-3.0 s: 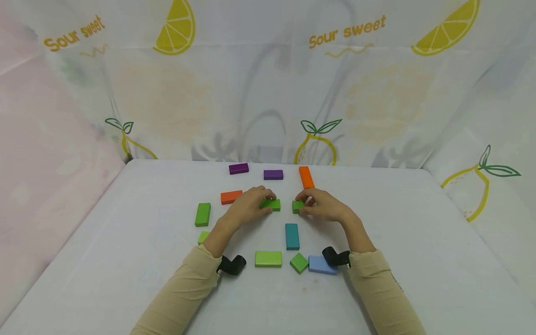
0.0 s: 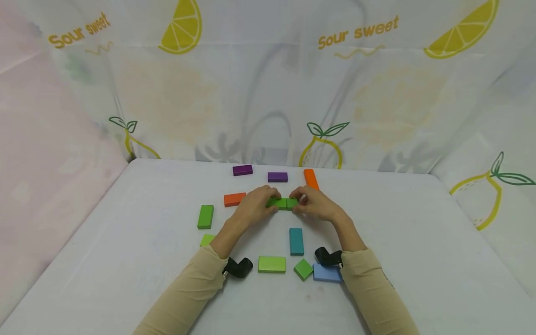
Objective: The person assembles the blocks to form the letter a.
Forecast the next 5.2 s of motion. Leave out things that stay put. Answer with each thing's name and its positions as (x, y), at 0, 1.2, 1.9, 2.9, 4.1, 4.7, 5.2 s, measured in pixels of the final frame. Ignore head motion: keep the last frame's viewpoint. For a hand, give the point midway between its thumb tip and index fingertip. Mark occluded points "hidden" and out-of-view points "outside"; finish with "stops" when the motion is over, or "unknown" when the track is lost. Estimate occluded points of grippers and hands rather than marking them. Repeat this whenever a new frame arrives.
right hand: (288, 205) (288, 204) (302, 191) (310, 182) (309, 185) (305, 186) (301, 186)

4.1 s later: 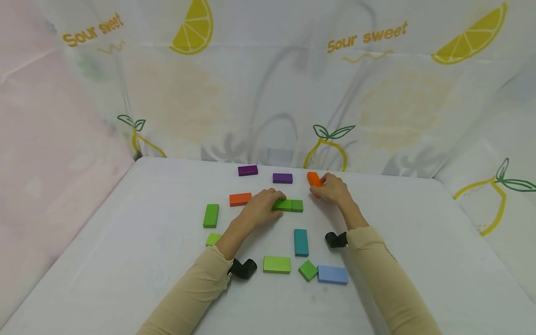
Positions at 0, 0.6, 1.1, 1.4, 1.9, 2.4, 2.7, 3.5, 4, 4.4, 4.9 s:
long orange block: (315, 181) (311, 183) (309, 184) (307, 184) (304, 185) (301, 185) (299, 185) stops
right hand: (314, 186) (310, 187) (306, 188) (304, 186) (300, 182) (297, 183) (295, 183) (291, 184) stops

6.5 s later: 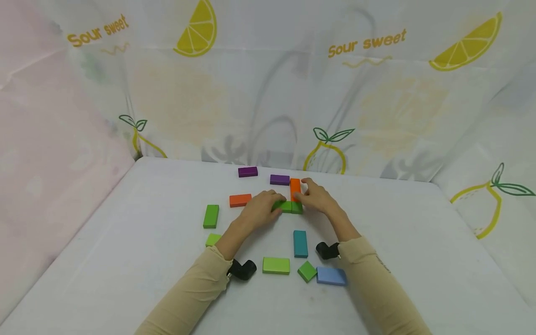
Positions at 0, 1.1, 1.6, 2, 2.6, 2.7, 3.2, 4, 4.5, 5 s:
left hand: (279, 206) (279, 207) (279, 207) (278, 202) (274, 189) (275, 186) (280, 176) (276, 178) stops
right hand: (294, 188) (299, 202) (298, 205) (300, 202) (301, 199) (300, 199) (297, 200) stops

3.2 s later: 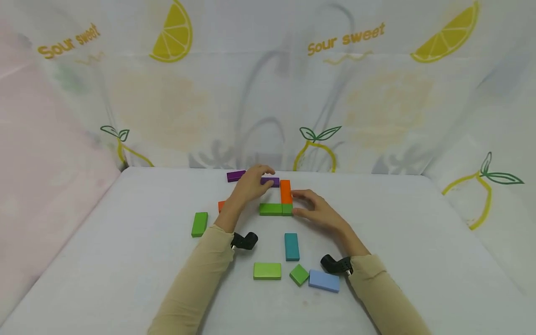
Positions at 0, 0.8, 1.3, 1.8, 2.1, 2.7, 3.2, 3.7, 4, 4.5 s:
left hand: (269, 178) (266, 181) (264, 182) (264, 182) (265, 182) (265, 182) (265, 182) (259, 176) (253, 173) (245, 173)

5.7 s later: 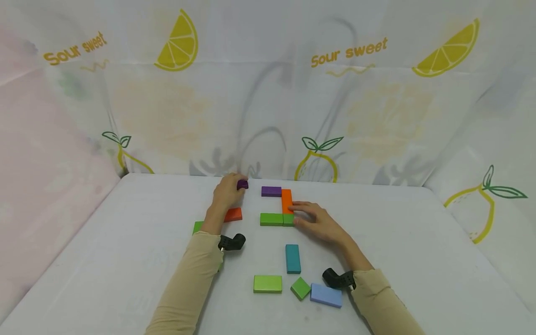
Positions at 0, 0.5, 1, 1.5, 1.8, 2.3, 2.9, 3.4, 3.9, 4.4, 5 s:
dark purple rectangular block: (241, 184) (242, 185) (244, 186) (247, 187) (248, 188) (249, 190) stops
left hand: (240, 185) (239, 185) (242, 185) (244, 187) (246, 188) (247, 189) (249, 191) stops

